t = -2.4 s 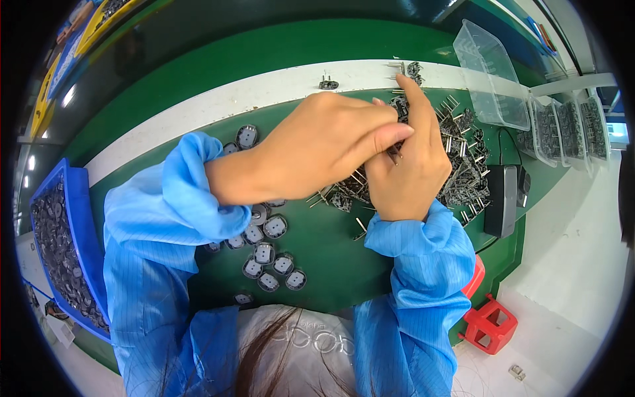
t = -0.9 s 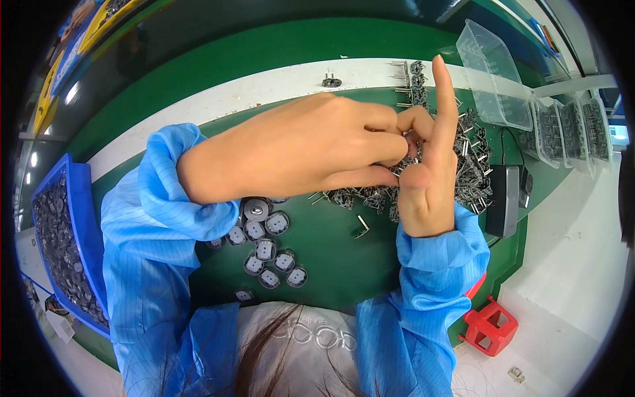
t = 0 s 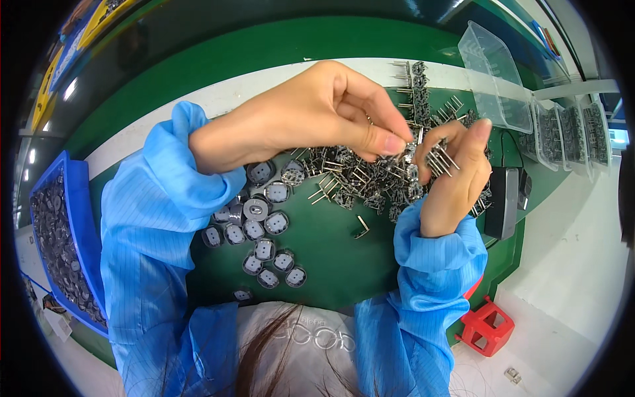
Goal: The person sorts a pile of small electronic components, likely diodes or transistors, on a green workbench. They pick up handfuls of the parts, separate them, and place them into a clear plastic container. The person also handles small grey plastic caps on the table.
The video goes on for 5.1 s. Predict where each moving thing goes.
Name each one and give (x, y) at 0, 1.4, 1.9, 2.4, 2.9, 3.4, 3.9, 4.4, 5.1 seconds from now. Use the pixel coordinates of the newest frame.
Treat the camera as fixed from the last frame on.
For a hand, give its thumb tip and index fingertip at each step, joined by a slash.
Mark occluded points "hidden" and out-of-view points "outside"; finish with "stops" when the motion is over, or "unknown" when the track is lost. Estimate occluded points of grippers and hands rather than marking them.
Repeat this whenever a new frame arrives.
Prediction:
bunch of black plug inserts: (439, 159) (448, 166) (427, 160) (448, 143) (437, 155) (426, 168) (424, 159) (443, 157) (469, 156)
left hand: (398, 145)/(398, 138) (418, 124)/(384, 156) (416, 155)/(378, 170) (387, 188)/(382, 151) (384, 134)/(394, 118) (402, 159)/(403, 139) (384, 168)/(378, 155) (396, 80)/(407, 71) (443, 106)/(415, 114)
right hand: (480, 121)/(419, 148) (496, 140)/(417, 154) (467, 118)/(427, 115) (508, 134)/(426, 129) (464, 134)/(433, 125) (469, 120)/(414, 162) (450, 117)/(417, 158) (526, 128)/(471, 117) (495, 123)/(450, 158)

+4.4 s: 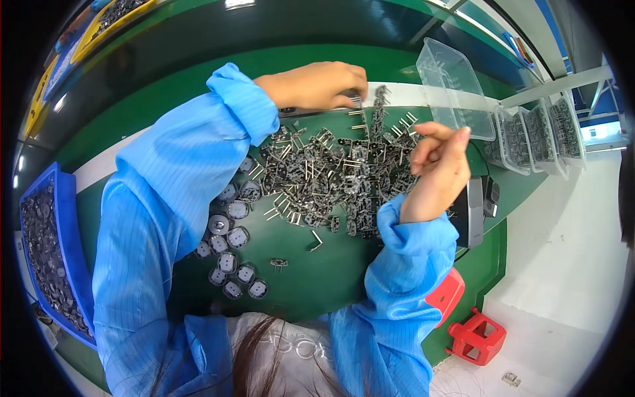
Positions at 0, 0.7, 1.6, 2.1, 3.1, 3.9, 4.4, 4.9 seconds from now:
bunch of black plug inserts: (384, 170) (410, 166) (386, 168) (374, 169) (366, 174) hidden hidden (394, 164)
left hand: (352, 104)/(364, 94) (371, 121)/(352, 132) (365, 166)/(325, 158) (361, 171)/(351, 160) (374, 153)/(332, 175) (301, 129)/(302, 122) (353, 145)/(348, 128) (363, 147)/(326, 168)
right hand: (472, 133)/(416, 131) (434, 133)/(392, 170) (410, 137)/(377, 117) (422, 135)/(391, 117) (422, 144)/(369, 171) (382, 127)/(385, 125) (394, 133)/(385, 114) (436, 121)/(390, 167)

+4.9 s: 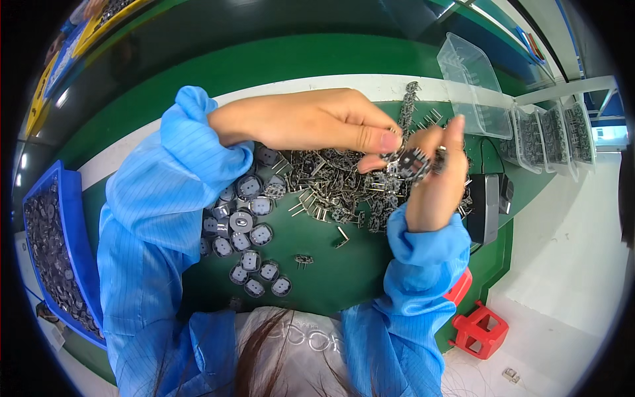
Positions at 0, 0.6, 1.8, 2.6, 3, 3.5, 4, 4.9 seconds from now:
bunch of black plug inserts: (425, 163) (426, 166) (411, 159) (413, 172) (447, 138) (434, 147) (432, 142) hidden
left hand: (400, 146)/(357, 165) (398, 171)/(355, 171) (400, 158)/(375, 158) (396, 167)/(362, 176) (361, 185)/(345, 169) (357, 177)/(344, 165) (362, 166)/(350, 155) (397, 91)/(383, 101)
right hand: (467, 121)/(420, 165) (469, 132)/(402, 164) (463, 158)/(421, 117) (449, 124)/(402, 120) (445, 139)/(457, 146) (431, 162)/(448, 151) (447, 151)/(453, 152) (348, 132)/(397, 112)

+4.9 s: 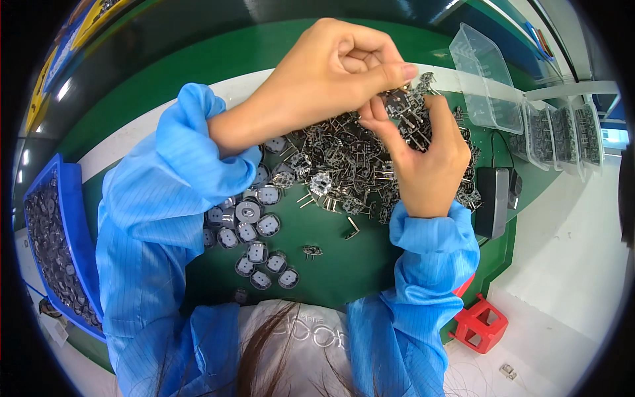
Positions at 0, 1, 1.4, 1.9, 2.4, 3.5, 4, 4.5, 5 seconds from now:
cluster of black plug inserts: (405, 111) (407, 137) (421, 145) (417, 135) (422, 142) (413, 153) (421, 148) (428, 151) (430, 160)
left hand: (420, 80)/(403, 89) (416, 123)/(377, 122) (413, 123)/(369, 144) (415, 121)/(385, 123) (428, 115)/(400, 146) (399, 188)/(401, 132) (420, 144)/(393, 148) (422, 133)/(387, 158) (427, 138)/(391, 168)
right hand: (364, 119)/(415, 101) (357, 138)/(413, 129) (357, 152)/(424, 114) (359, 150)/(427, 102) (481, 118)/(404, 133) (461, 133)/(476, 112) (464, 122)/(457, 104) (466, 111)/(449, 102) (456, 112)/(439, 104)

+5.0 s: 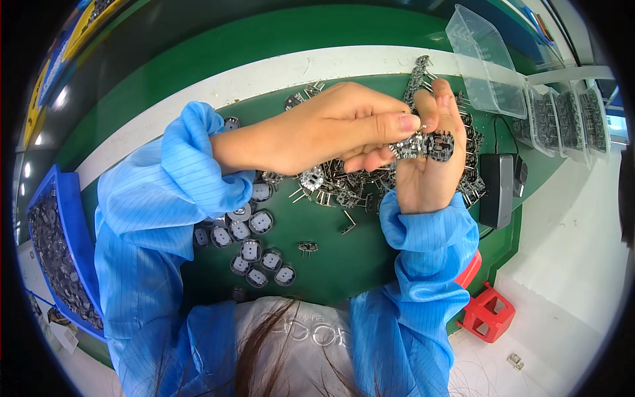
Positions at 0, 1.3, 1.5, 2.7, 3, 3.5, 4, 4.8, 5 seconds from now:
cluster of black plug inserts: (427, 147) (411, 130) hidden hidden hidden hidden hidden hidden hidden
stack of black plug inserts: hidden hidden hidden (427, 56) (415, 73) (412, 100) (407, 121) (417, 110) (410, 112)
left hand: (420, 123)/(383, 158) (393, 146)/(369, 131) (382, 125)/(354, 111) (381, 75)/(384, 42) (392, 63)/(396, 37) (392, 86)/(388, 59) (394, 126)/(385, 98) (398, 150)/(349, 133) (383, 152)/(338, 125)
right hand: (453, 94)/(434, 87) (498, 109)/(415, 63) (479, 102)/(416, 62) (416, 72)/(454, 24) (388, 89)/(497, 14) (380, 103)/(403, 68) (390, 124)/(394, 91) (395, 106)/(415, 68) (394, 114)/(412, 66)

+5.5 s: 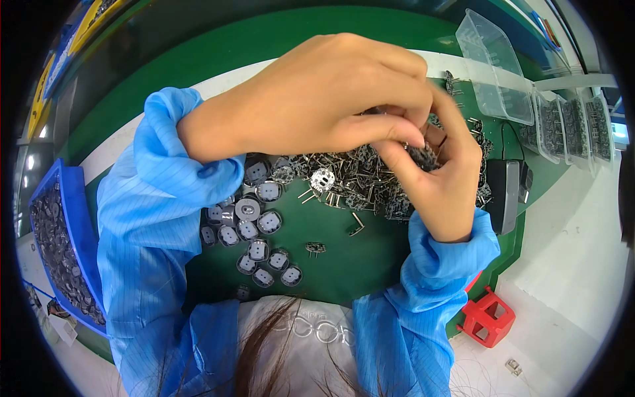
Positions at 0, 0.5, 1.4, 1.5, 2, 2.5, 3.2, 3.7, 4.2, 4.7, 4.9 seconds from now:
stack of black plug inserts: (423, 149) (418, 137) (414, 126) (416, 129) (414, 126) (410, 127) (410, 99) (415, 104) (417, 125) (421, 107) (421, 118)
left hand: (401, 135)/(398, 115) (410, 119)/(397, 101) (388, 123)/(400, 116) (385, 126)/(399, 116) (381, 124)/(405, 123) (375, 132)/(397, 125) (423, 78)/(393, 69) (424, 92)/(389, 85) (421, 147)/(406, 129) (408, 137)/(378, 111) (383, 159)/(388, 124)
right hand: (381, 137)/(413, 83) (382, 122)/(406, 96) (391, 127)/(415, 105) (390, 126)/(417, 104) (392, 124)/(407, 109) (393, 128)/(401, 114) (468, 108)/(419, 116) (512, 133)/(421, 94) (478, 116)/(430, 97) (495, 121)/(440, 92) (393, 121)/(435, 83)

